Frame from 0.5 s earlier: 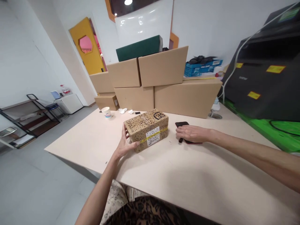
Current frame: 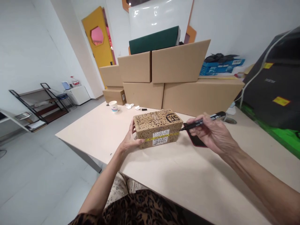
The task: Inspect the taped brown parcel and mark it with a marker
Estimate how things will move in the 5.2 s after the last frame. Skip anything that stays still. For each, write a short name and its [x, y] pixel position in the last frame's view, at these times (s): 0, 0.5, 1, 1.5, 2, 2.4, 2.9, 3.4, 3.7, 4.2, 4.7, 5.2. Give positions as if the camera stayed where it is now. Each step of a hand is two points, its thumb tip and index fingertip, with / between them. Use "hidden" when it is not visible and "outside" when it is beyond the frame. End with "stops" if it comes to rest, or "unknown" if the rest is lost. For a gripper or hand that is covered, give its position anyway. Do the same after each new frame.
speckled brown parcel with yellow tape: [157, 129] [148, 131] [148, 132] [149, 132] [149, 133] [149, 134] [148, 133] stops
black marker: [203, 121] [167, 107] [162, 111] [153, 112] [154, 109] [156, 107] [148, 107] [150, 107] [157, 106] [152, 111] [154, 109] [160, 108]
right hand: [201, 117]/[196, 123] [164, 107]/[163, 113] [152, 112]/[154, 115] [142, 119]/[149, 122] [142, 114]/[150, 118] [143, 110]/[150, 114] [137, 111]/[146, 115] [137, 111]/[145, 115] [145, 108]/[151, 113] [143, 120]/[149, 122] [142, 115]/[149, 119] [149, 110]/[156, 115]

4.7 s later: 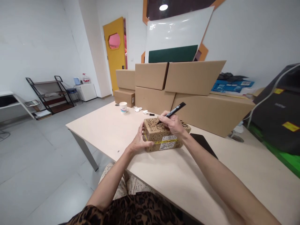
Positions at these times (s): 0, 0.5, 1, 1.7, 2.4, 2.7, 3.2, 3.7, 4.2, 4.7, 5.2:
speckled brown parcel with yellow tape: [164, 134] [164, 134] [166, 133] [167, 132] [174, 132] stops
black marker: [173, 112] [180, 112] [181, 117] [188, 115] [200, 159] [196, 156] stops
smartphone with red edge: [204, 145] [204, 145] [204, 145] [204, 145] [204, 145] [204, 142] [204, 143] [213, 132] [179, 135] [172, 130] [170, 130]
right hand: [158, 117]/[162, 122] [164, 114]/[169, 119] [163, 121]/[168, 126] [164, 122]/[170, 126] [197, 154]/[188, 154] [196, 145]/[194, 139] [196, 146]/[209, 142] [213, 134]/[216, 128] [179, 139]/[177, 125] [170, 134]/[170, 122] [169, 136]/[170, 122]

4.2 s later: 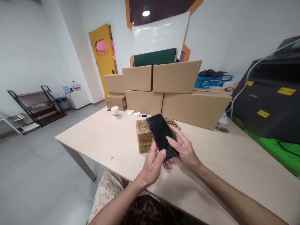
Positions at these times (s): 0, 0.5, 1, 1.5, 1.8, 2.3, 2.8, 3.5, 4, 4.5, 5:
black marker: [184, 154] [184, 154] [184, 154] [184, 154] [184, 154] [184, 154] [184, 154] [184, 154] [186, 140] [177, 143] [177, 143]
smartphone with red edge: [162, 136] [156, 132] [155, 132] [152, 132] [152, 132] [167, 129] [201, 142] [195, 146] [198, 142] stops
left hand: [166, 150]/[166, 141] [159, 144]/[158, 134] [156, 145]/[156, 135] [155, 144]/[154, 137] [154, 144]/[155, 137] [154, 146]/[154, 133] [148, 151]/[149, 142] [145, 151]/[145, 143] [139, 149]/[139, 142] [138, 140]/[134, 130] [130, 133]/[124, 126]
right hand: [167, 139]/[166, 125] [159, 135]/[160, 123] [158, 137]/[159, 123] [155, 138]/[156, 124] [156, 138]/[157, 125] [173, 136]/[177, 122] [199, 141]/[207, 140] [198, 147]/[199, 150] [185, 142]/[185, 140] [175, 138]/[169, 131] [171, 136]/[167, 131]

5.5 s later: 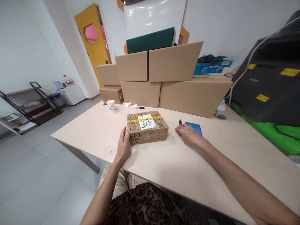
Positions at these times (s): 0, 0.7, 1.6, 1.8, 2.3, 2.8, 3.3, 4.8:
speckled brown parcel with yellow tape: [147, 127] [146, 115] [150, 138] [153, 147] [146, 139] [159, 128] [162, 125] [154, 127]
black marker: [180, 124] hidden hidden [187, 124] stops
left hand: [128, 130]/[126, 126] [125, 131]/[112, 118] [128, 133]/[113, 117] [128, 130]/[121, 121] unknown
right hand: [182, 132]/[177, 135] [176, 116]/[169, 109] [176, 116]/[169, 109] [168, 120]/[165, 115] [161, 127]/[158, 122] [164, 129]/[161, 127] [175, 118]/[164, 118] [177, 119]/[166, 116]

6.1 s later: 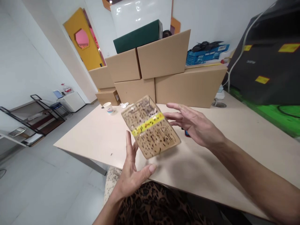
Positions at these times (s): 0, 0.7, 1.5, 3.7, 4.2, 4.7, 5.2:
speckled brown parcel with yellow tape: [150, 128] [151, 129] [152, 119] [156, 123] [158, 121] [155, 123] [143, 122]
left hand: [152, 164]/[127, 131] [141, 137]/[131, 124] [146, 131]/[134, 121] [144, 121]/[133, 116] [135, 121]/[138, 124] [131, 119]/[139, 118] [127, 124]/[125, 121]
right hand: [178, 106]/[165, 106] [163, 115]/[157, 116] [166, 118]/[165, 119] [174, 110]/[167, 110] [172, 113]/[171, 115] [172, 114]/[167, 116] [174, 109]/[171, 111]

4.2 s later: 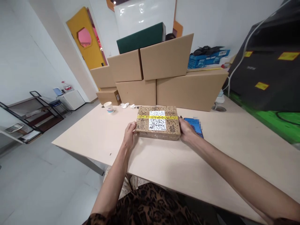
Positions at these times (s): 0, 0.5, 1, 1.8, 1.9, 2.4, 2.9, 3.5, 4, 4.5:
speckled brown parcel with yellow tape: [158, 122] [155, 124] [143, 123] [148, 119] [148, 119] [148, 119] [146, 126] stops
black marker: [185, 123] [185, 123] [185, 123] [185, 123] [185, 123] [185, 123] [184, 119] [183, 117] [177, 116] [148, 119]
left hand: [136, 121]/[138, 125] [132, 120]/[139, 119] [127, 124]/[126, 121] [130, 122]/[128, 116] [130, 122]/[128, 116] [131, 122]/[129, 116] [123, 123]/[129, 122] [125, 124]/[127, 122] [129, 126]/[127, 123] [131, 127]/[128, 123]
right hand: [172, 115]/[171, 117] [172, 116]/[168, 117] [174, 111]/[172, 113] [167, 120]/[163, 120] [167, 120]/[163, 120] [167, 119]/[163, 120] [173, 112]/[170, 117] [179, 125]/[177, 119] [175, 117]/[172, 114] [168, 120]/[171, 110]

